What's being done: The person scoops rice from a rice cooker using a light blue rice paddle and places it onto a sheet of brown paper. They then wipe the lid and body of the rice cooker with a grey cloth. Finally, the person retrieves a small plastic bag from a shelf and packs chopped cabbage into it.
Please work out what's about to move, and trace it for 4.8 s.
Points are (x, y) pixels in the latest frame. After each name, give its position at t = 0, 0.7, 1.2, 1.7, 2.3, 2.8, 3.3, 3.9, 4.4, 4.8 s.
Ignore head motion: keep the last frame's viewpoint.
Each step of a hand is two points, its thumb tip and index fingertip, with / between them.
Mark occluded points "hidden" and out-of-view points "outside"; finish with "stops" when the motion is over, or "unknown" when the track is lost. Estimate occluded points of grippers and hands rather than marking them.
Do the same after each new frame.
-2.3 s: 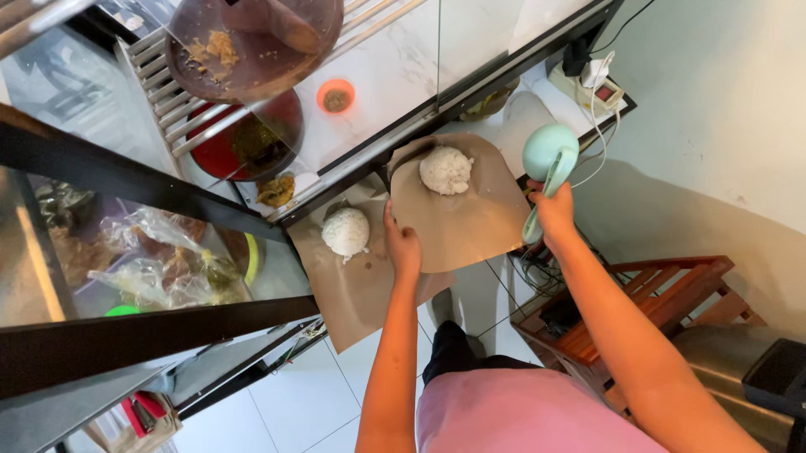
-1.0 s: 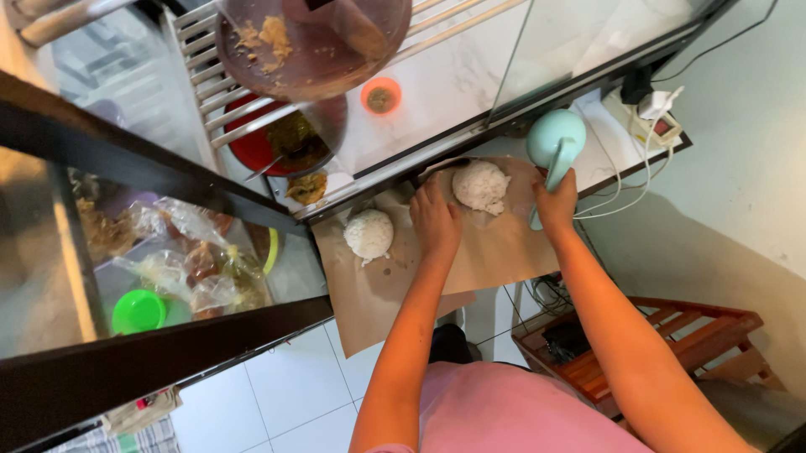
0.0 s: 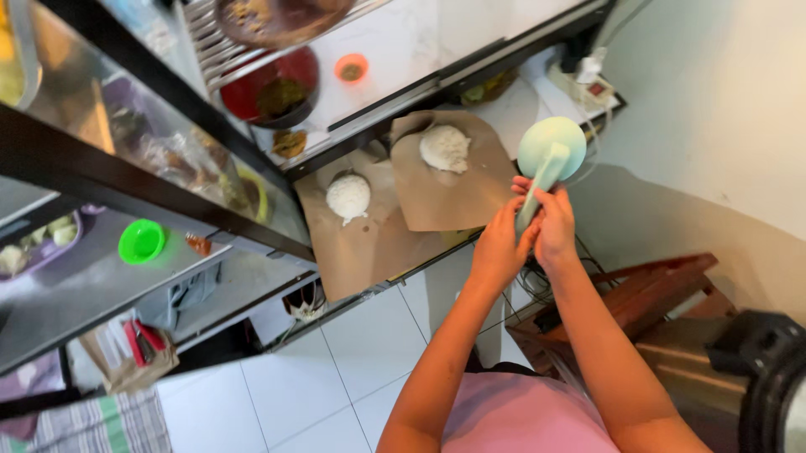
light blue rice scoop: (550, 161) (669, 322) outside outside outside hidden outside outside (777, 366) (802, 359)
left hand: (536, 227)/(520, 200) (609, 360)/(615, 325) outside/(766, 438) outside outside outside outside outside (727, 381)/(702, 349) (748, 377)/(726, 347)
right hand: (539, 191)/(535, 177) (617, 324)/(604, 305) outside outside unknown

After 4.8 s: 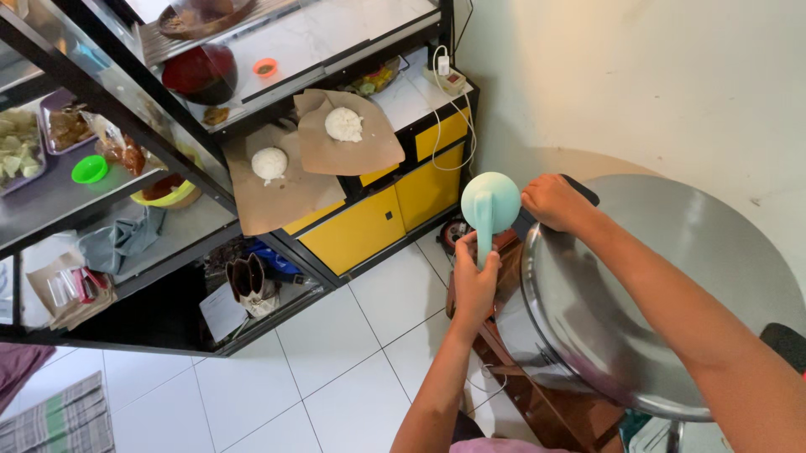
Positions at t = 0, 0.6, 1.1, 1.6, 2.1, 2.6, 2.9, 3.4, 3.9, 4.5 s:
light blue rice scoop: (487, 211) (600, 227) (655, 254) (612, 296) stops
steel rice cooker lid: (667, 296) (642, 280) stops
grey cloth: (121, 240) (121, 240) (121, 240) (121, 240) (121, 240) (121, 240) (121, 240) (121, 240) (130, 249) (68, 243)
left hand: (494, 251)/(484, 234) (589, 265)/(571, 239) (587, 276)/(572, 248) (416, 286)/(403, 266) (282, 318)/(243, 298) (237, 287)/(203, 279) (214, 272)/(189, 266) (194, 265)/(180, 259) (170, 263)/(172, 254) (154, 258)/(156, 244)
right hand: (522, 196)/(531, 202) (592, 232)/(612, 211) (633, 250)/(669, 217) (455, 275)/(454, 246) (309, 289)/(299, 270) (259, 253)/(247, 240) (230, 247)/(226, 228) (189, 253)/(173, 239) (189, 247)/(193, 234) (130, 258)/(138, 241)

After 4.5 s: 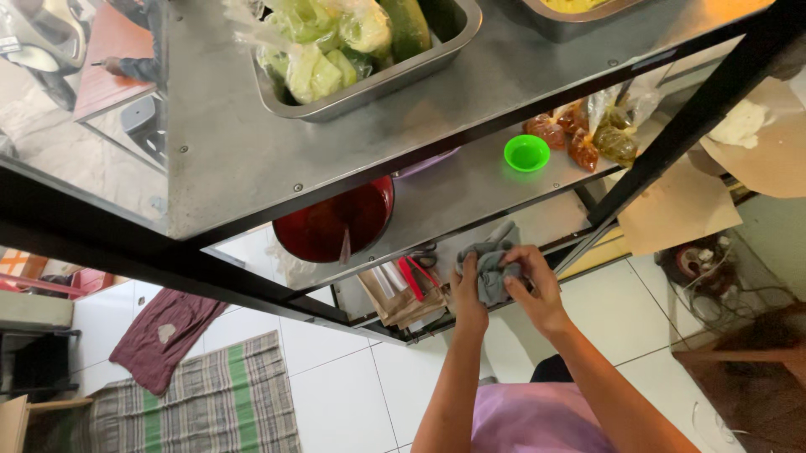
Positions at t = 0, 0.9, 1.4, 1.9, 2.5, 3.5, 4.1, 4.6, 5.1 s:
grey cloth: (492, 264) (431, 219) (536, 238) (682, 254) outside outside outside outside outside
left hand: (479, 271)/(475, 251) (470, 251)/(416, 234) (546, 270)/(507, 230) (633, 259)/(602, 234) (743, 343)/(697, 314) outside outside outside outside
right hand: (505, 280)/(508, 258) (439, 250)/(420, 220) (525, 247)/(521, 215) (690, 245)/(684, 215) (785, 333)/(762, 298) outside outside outside outside

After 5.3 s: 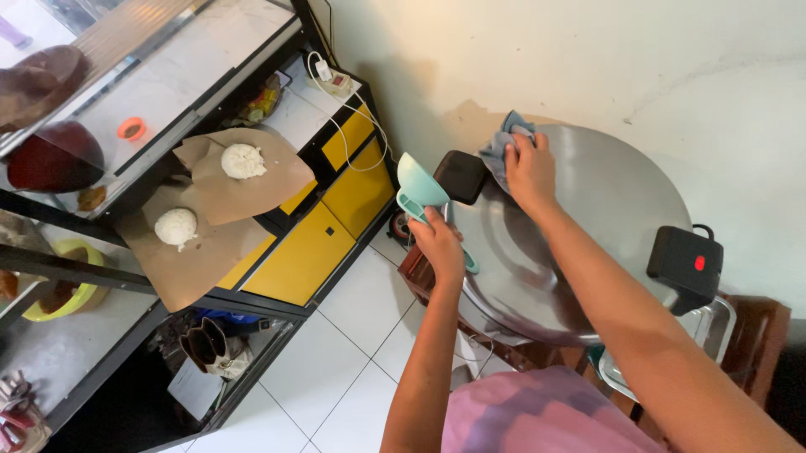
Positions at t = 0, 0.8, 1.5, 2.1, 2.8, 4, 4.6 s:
light blue rice scoop: (423, 196) (446, 180) (520, 168) (526, 175) (460, 202) (515, 236) (533, 177)
grey cloth: (508, 147) (520, 132) (552, 180) (610, 136) (530, 194) (550, 253) (603, 170)
left hand: (429, 209)/(430, 208) (457, 203)/(440, 197) (522, 193)/(497, 182) (507, 206)/(507, 171) (470, 232)/(443, 206) (500, 270)/(488, 233) (518, 197)/(512, 161)
right hand: (507, 143)/(511, 132) (525, 137)/(517, 130) (552, 199)/(545, 183) (605, 140)/(604, 133) (500, 202)/(503, 187) (545, 271)/(544, 249) (609, 182)/(606, 164)

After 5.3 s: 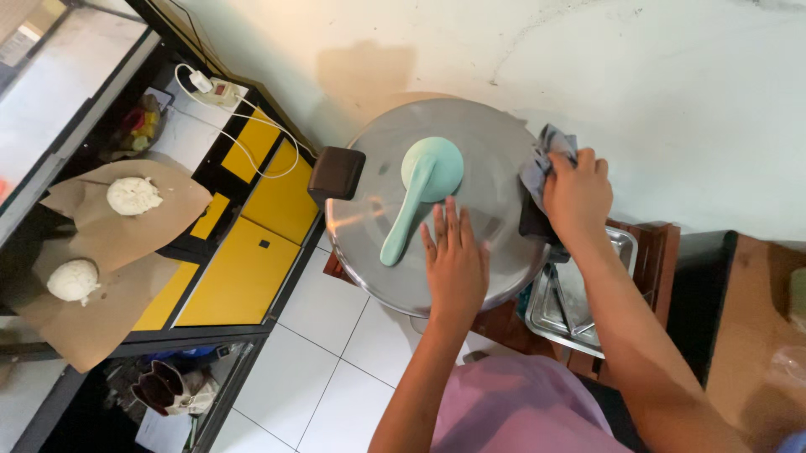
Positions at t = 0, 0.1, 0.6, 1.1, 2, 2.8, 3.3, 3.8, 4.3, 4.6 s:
grey cloth: (549, 160) (552, 167) (516, 229) (485, 273) (374, 257) (376, 314) (467, 294) (426, 340) (389, 323) (354, 313)
left hand: (485, 246)/(462, 212) (490, 246)/(462, 212) (470, 255)/(462, 231) (473, 293)/(467, 267) (370, 303)/(348, 281) (370, 328)/(367, 307) (397, 345)/(374, 319) (422, 368)/(406, 345) (373, 352)/(372, 325) (350, 347)/(357, 300)
right hand: (552, 172)/(550, 152) (550, 190)/(549, 168) (520, 248)/(515, 229) (484, 297)/(484, 277) (373, 270)/(374, 254) (381, 344)/(370, 333) (470, 314)/(466, 302) (429, 367)/(422, 359) (389, 349)/(384, 341) (364, 352)/(354, 333)

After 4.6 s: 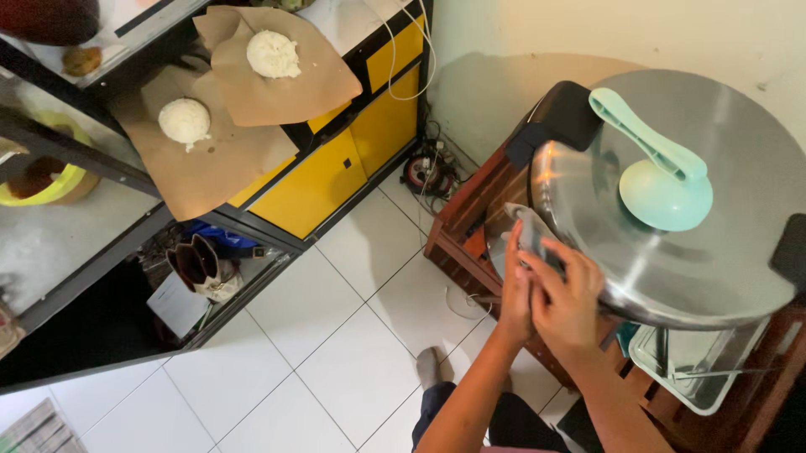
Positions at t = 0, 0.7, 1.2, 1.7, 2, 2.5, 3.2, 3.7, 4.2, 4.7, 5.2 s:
grey cloth: (531, 237) (519, 218) (521, 254) (527, 269) (521, 283) (561, 315) (645, 316) (642, 268) (578, 209) (482, 189) (368, 184)
left hand: (519, 269)/(520, 227) (513, 195)/(509, 181) (523, 256)/(516, 240) (527, 270)/(507, 250) (518, 276)/(497, 263) (571, 315)/(546, 309) (610, 307)/(631, 307) (624, 288)/(631, 246) (586, 213)/(563, 181) (493, 197)/(474, 177) (328, 181)/(356, 162)
right hand: (533, 279)/(531, 256) (558, 246)/(560, 205) (551, 305)/(539, 282) (540, 303)/(528, 296) (545, 307)/(533, 301) (611, 330)/(608, 331) (703, 320)/(685, 298) (651, 312)/(677, 263) (584, 258)/(595, 216) (503, 222)/(505, 192) (381, 197)/(377, 174)

